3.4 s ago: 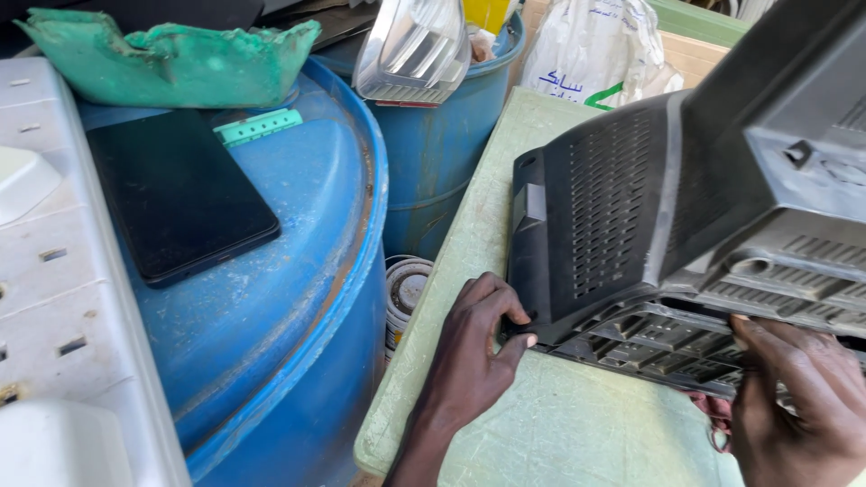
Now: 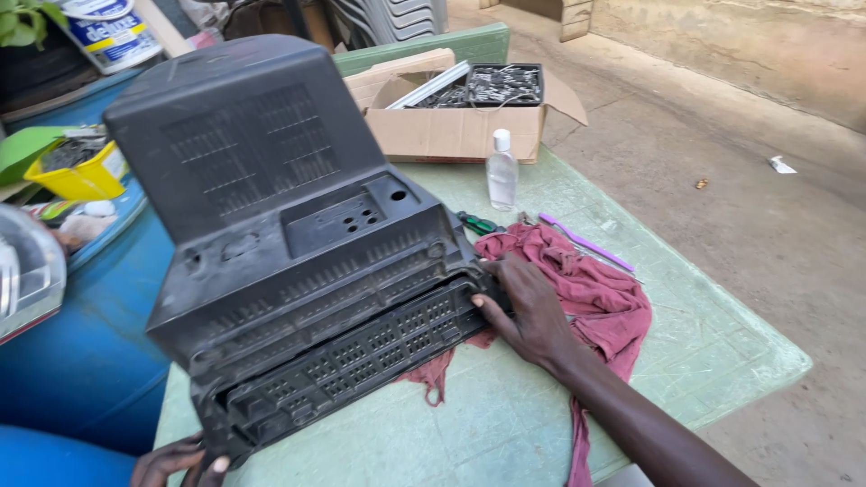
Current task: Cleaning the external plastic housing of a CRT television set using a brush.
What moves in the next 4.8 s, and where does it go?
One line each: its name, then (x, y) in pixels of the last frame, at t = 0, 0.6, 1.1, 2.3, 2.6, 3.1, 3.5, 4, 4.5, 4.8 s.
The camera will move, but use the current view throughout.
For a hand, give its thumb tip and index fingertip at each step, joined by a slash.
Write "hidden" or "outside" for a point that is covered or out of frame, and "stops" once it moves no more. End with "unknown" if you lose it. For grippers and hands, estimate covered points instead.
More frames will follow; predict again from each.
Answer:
black CRT television housing: (291, 250) (337, 232) (344, 231) (336, 232) (348, 229) (348, 229) (346, 226) (342, 227) (319, 239) (317, 232)
left hand: (220, 451)/(204, 456) (241, 453)/(206, 448) (239, 448)/(213, 447) (248, 464)/(219, 440) (253, 457)/(215, 440) (254, 457)/(223, 438) (252, 454)/(220, 439) (269, 394)/(212, 356) (258, 393)/(214, 358) (253, 390)/(210, 357)
right hand: (477, 300)/(488, 269) (492, 289)/(496, 269) (492, 286)/(502, 272) (485, 306)/(496, 277) (482, 315)/(495, 273) (483, 313)/(500, 278) (484, 313)/(499, 281) (487, 315)/(496, 276) (293, 99)/(346, 175) (237, 164)/(289, 209)

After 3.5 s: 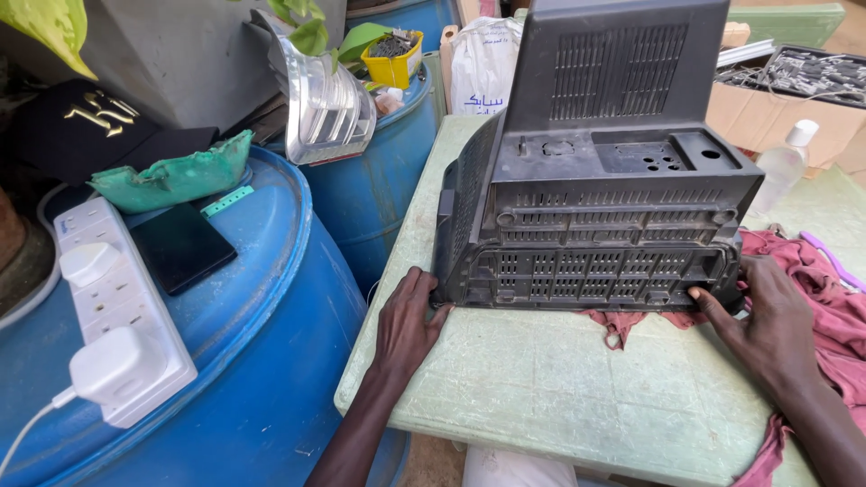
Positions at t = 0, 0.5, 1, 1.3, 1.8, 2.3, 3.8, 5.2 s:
black CRT television housing: (599, 162) (608, 160) (587, 163) (587, 156) (594, 147) (591, 157) (586, 174) (602, 184)
left hand: (448, 310)/(434, 288) (498, 268)/(476, 221) (483, 266)/(469, 224) (480, 262)/(466, 223) (485, 262)/(468, 225) (479, 262)/(460, 227) (456, 230)/(441, 202) (666, 314)/(556, 240)
right hand: (694, 298)/(727, 275) (701, 299)/(730, 267) (698, 17)/(706, 99) (590, 69)/(621, 118) (590, 53)/(621, 111) (744, 34)/(761, 102) (717, 345)/(710, 324) (676, 389)/(676, 340)

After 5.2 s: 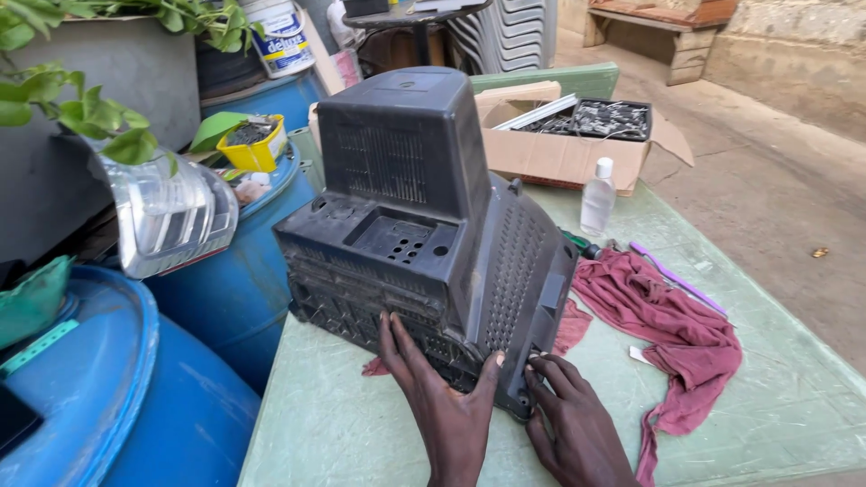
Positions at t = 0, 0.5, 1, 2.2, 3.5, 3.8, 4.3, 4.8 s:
black CRT television housing: (426, 250) (418, 258) (403, 271) (399, 252) (395, 260) (398, 262) (402, 261) (398, 270)
left hand: (497, 358)/(388, 314) (425, 373)/(347, 309) (333, 360)/(306, 301) (293, 287)/(294, 272) (478, 448)/(395, 402) (481, 452)/(400, 404) (496, 466)/(454, 437) (494, 453)/(453, 448)
right hand: (535, 420)/(527, 374) (473, 448)/(470, 406) (551, 302)/(550, 287) (487, 450)/(489, 407) (523, 207)/(511, 199) (522, 207)/(510, 196) (522, 226)/(528, 203) (485, 432)/(505, 423)

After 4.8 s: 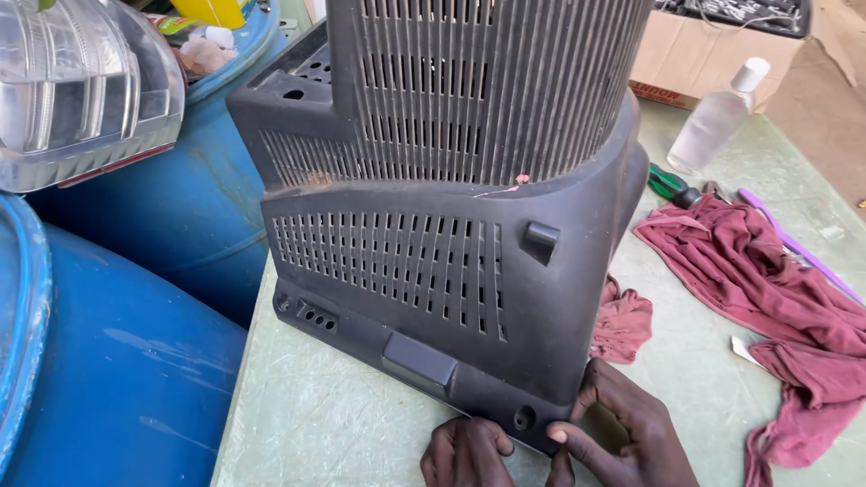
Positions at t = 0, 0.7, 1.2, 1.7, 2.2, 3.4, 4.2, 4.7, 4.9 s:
black CRT television housing: (440, 196) (435, 191) (429, 172) (459, 169) (495, 173) (487, 168) (492, 164) (506, 175) (507, 164)
left hand: (554, 448)/(503, 440) (528, 446)/(492, 449) (478, 425)/(434, 437) (361, 406)/(324, 392) (314, 364)/(290, 330) (642, 354)/(692, 301) (658, 359)/(689, 319) (662, 365)/(688, 316) (600, 383)/(627, 311)
right hand: (553, 434)/(578, 422) (615, 362)/(619, 354) (640, 184)/(626, 141) (672, 271)/(685, 210) (683, 366)/(699, 308) (698, 353)/(675, 312) (671, 370)/(690, 287) (682, 376)/(707, 291) (670, 390)/(697, 290)

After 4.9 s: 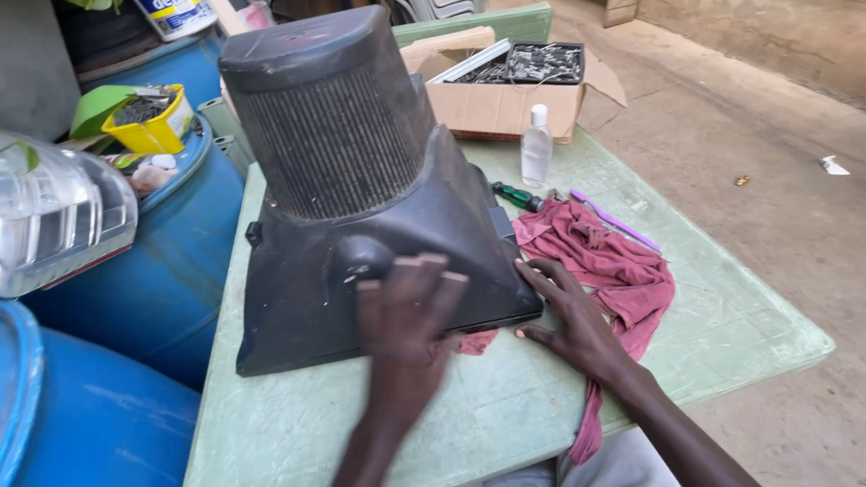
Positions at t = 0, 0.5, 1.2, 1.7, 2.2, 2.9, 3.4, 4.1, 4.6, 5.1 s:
black CRT television housing: (365, 203) (372, 212) (375, 215) (378, 210) (375, 214) (377, 214) (376, 214) (370, 210) (358, 221) (377, 213)
purple toothbrush: (614, 221) (614, 221) (614, 221) (613, 194) (518, 323) (516, 321) (539, 318) (547, 272) (531, 271) (525, 266)
left hand: (454, 335)/(442, 275) (320, 373)/(246, 305) (318, 371)/(246, 310) (320, 368)/(245, 316) (324, 371)/(244, 317) (321, 372)/(242, 319) (322, 373)/(243, 319) (317, 372)/(243, 316) (317, 371)/(252, 315) (272, 347)/(250, 329)
right hand: (516, 335)/(511, 260) (511, 331)/(521, 265) (527, 297)/(534, 252) (617, 205)/(625, 202) (556, 309)/(557, 319) (538, 331)/(536, 322) (574, 324)/(571, 313) (549, 293)/(556, 310) (544, 294)/(550, 310) (538, 294)/(534, 271)

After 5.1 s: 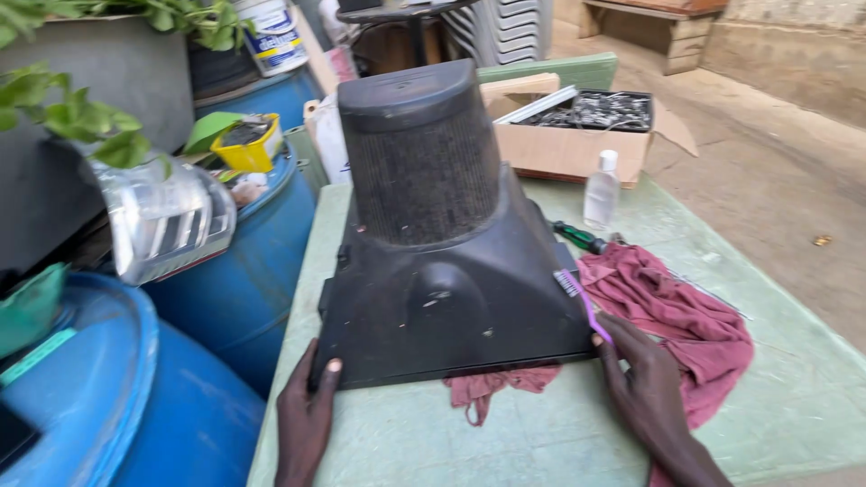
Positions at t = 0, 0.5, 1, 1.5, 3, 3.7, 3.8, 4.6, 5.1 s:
black CRT television housing: (444, 243) (436, 255) (427, 253) (423, 248) (420, 243) (414, 247) (425, 246) (429, 265) (451, 264)
purple toothbrush: (587, 310) (642, 256) (532, 246) (480, 227) (482, 231) (547, 253) (547, 264) (489, 431) (576, 392)
left hand: (333, 361)/(313, 342) (377, 426)/(336, 391) (402, 423)/(344, 378) (406, 395)/(346, 359) (407, 398)/(343, 358) (437, 413)/(363, 371) (480, 425)/(393, 380) (301, 343)/(299, 338) (335, 392)/(322, 378)
right hand: (600, 340)/(597, 316) (626, 286)/(618, 265) (562, 261)/(562, 266) (513, 217)/(512, 216) (512, 230)/(523, 230) (580, 272)/(586, 271) (575, 288)/(582, 286) (489, 437)/(531, 347) (577, 412)/(587, 346)

